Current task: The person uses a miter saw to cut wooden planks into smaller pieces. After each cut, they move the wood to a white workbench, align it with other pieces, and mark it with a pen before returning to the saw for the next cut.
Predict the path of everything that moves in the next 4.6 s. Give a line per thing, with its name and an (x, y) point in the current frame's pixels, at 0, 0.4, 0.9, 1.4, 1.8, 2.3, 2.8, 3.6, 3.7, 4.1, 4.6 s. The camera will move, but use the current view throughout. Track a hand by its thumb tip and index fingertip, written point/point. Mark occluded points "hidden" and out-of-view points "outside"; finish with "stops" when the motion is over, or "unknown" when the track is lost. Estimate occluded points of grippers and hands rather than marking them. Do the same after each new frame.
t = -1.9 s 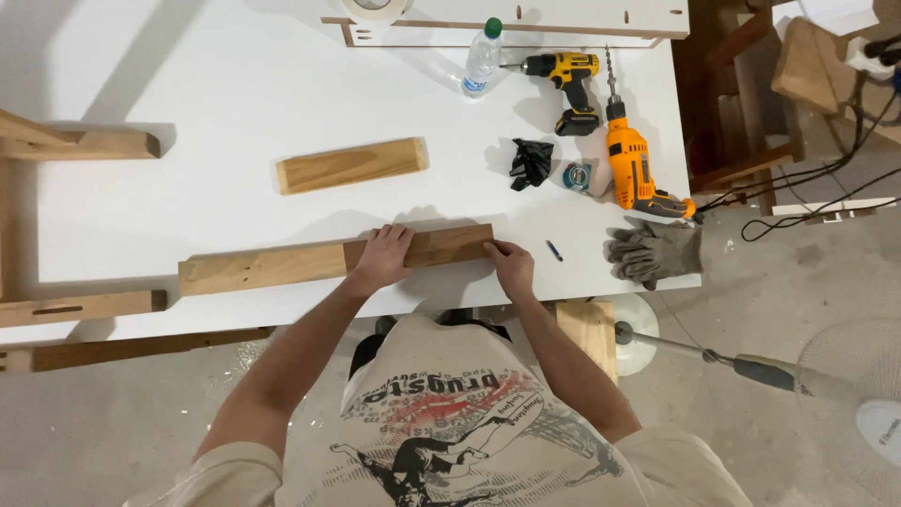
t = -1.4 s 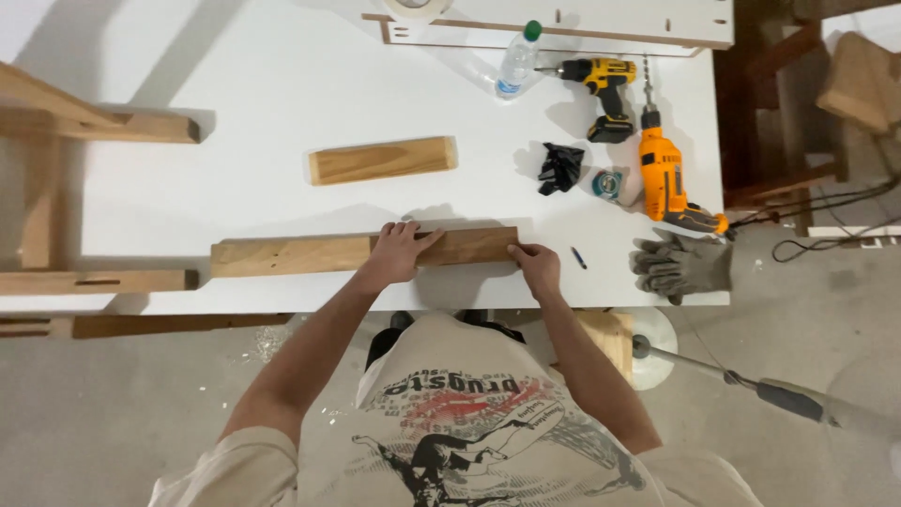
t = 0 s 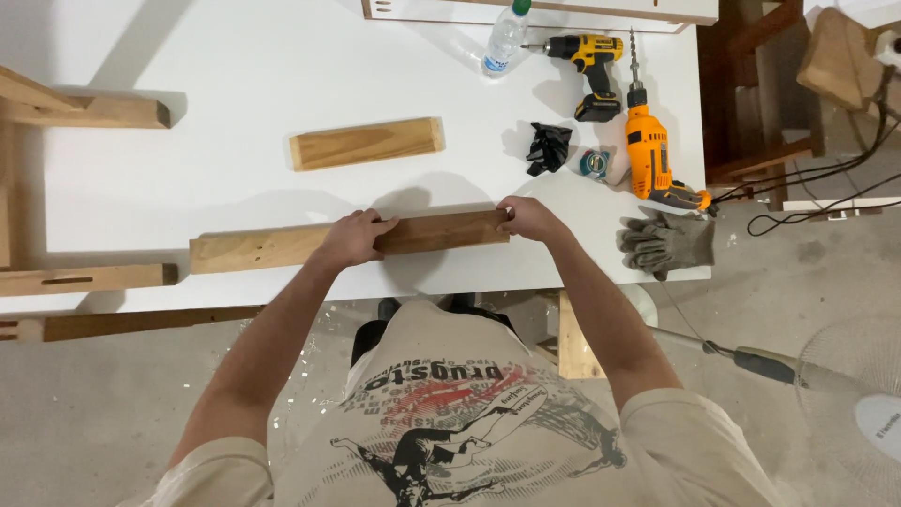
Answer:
long light wooden plank: (307, 244) (307, 244) (307, 244) (307, 244) (307, 244) (307, 244) (307, 244) (307, 244) (307, 244) (307, 244) (354, 244)
short dark wooden plank: (438, 232) (436, 235) (436, 232) (436, 234) (433, 233) (433, 236) (404, 244) (414, 239) (416, 236) (431, 236) (460, 197)
blue pen: (568, 239) (568, 239) (568, 239) (568, 239) (545, 218) (424, 193) (345, 245) (348, 211) (342, 199) (421, 186) (425, 184)
left hand: (382, 259)/(396, 221) (381, 262)/(396, 223) (377, 255)/(396, 223) (409, 264)/(410, 222) (459, 284)/(440, 237) (458, 290)/(444, 237) (457, 290)/(447, 255) (450, 294)/(441, 238) (452, 292)/(440, 239) (451, 276)/(441, 237) (339, 274)/(328, 230)
right hand: (503, 230)/(498, 209) (501, 231)/(500, 209) (500, 231)/(498, 210) (503, 231)/(509, 226) (539, 226)/(547, 221) (424, 203)/(421, 197) (347, 253)/(362, 246) (358, 218)/(368, 216) (348, 206)/(355, 204) (426, 195)/(425, 192) (483, 238)/(503, 202)

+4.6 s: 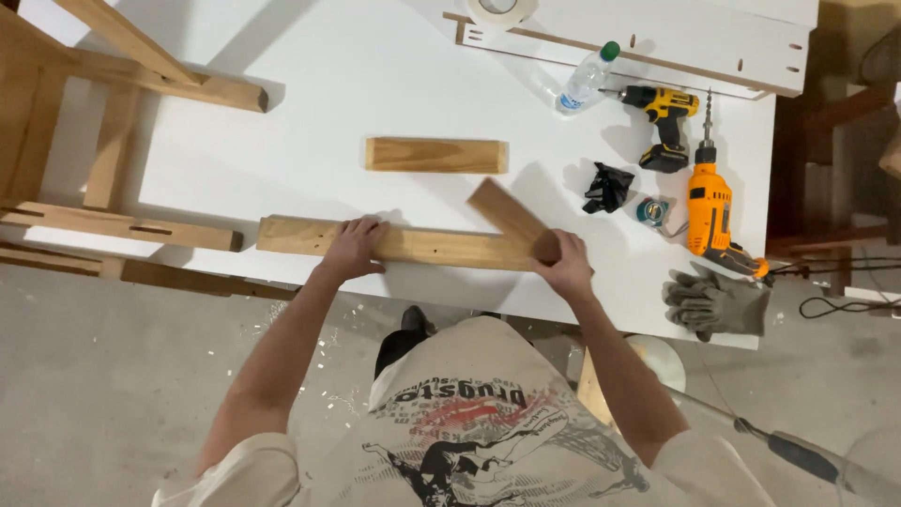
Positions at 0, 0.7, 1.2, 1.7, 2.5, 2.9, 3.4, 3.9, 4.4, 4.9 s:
long light wooden plank: (411, 246) (493, 266) outside outside outside outside outside outside outside outside
short dark wooden plank: (515, 221) (595, 290) (595, 290) hidden hidden hidden hidden hidden hidden hidden
left hand: (386, 273)/(384, 229) (434, 304)/(427, 258) outside outside outside outside outside outside outside outside
right hand: (530, 264)/(555, 234) (546, 303)/(562, 293) outside outside outside outside outside outside outside outside

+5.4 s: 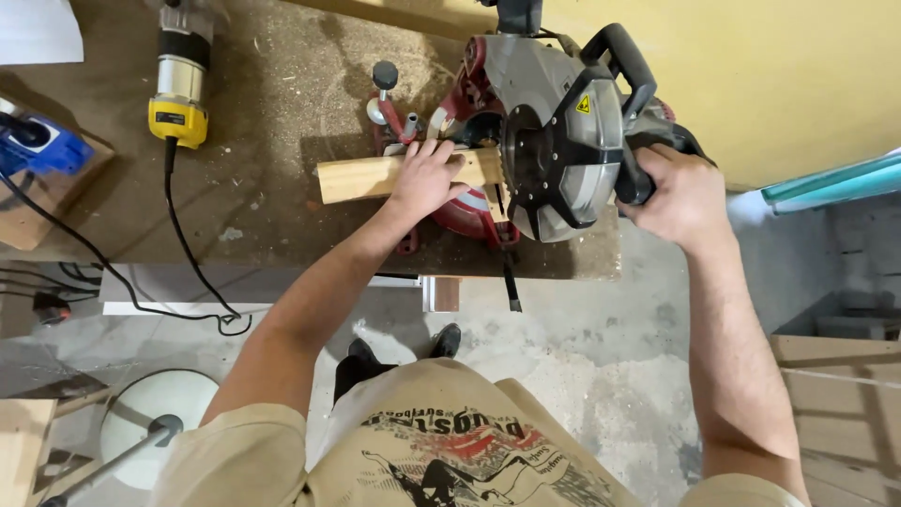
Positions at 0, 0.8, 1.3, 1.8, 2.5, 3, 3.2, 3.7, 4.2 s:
red and silver miter saw: (549, 145) (548, 146) (546, 148) (547, 147) (551, 144) (543, 148) (544, 147) (542, 149) (532, 154)
right hand: (620, 197)/(640, 178) (611, 204)/(631, 182) (609, 203)/(629, 181) (608, 206)/(625, 185) (621, 191)/(637, 169) (607, 204)/(624, 180) (606, 204)/(622, 183) (601, 212)/(614, 193) (586, 232)/(592, 211)

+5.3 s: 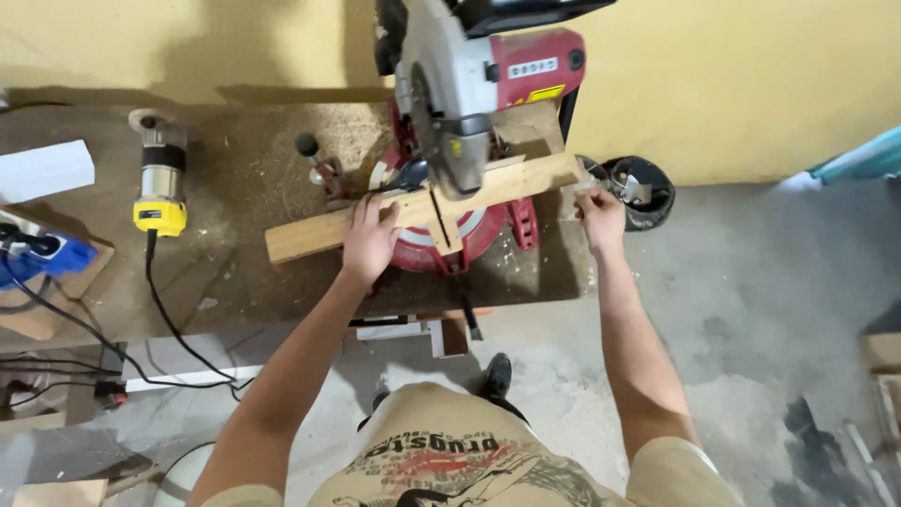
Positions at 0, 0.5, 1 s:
long light wooden plank: (345, 227) (398, 213) (413, 216)
short light plank piece with holes: (510, 183) (521, 183) (695, 243)
left hand: (400, 232)/(396, 207) (428, 232)/(419, 213) (639, 283)/(636, 275)
right hand: (583, 193)/(581, 196) (556, 180)/(553, 188) (712, 237)/(702, 234)

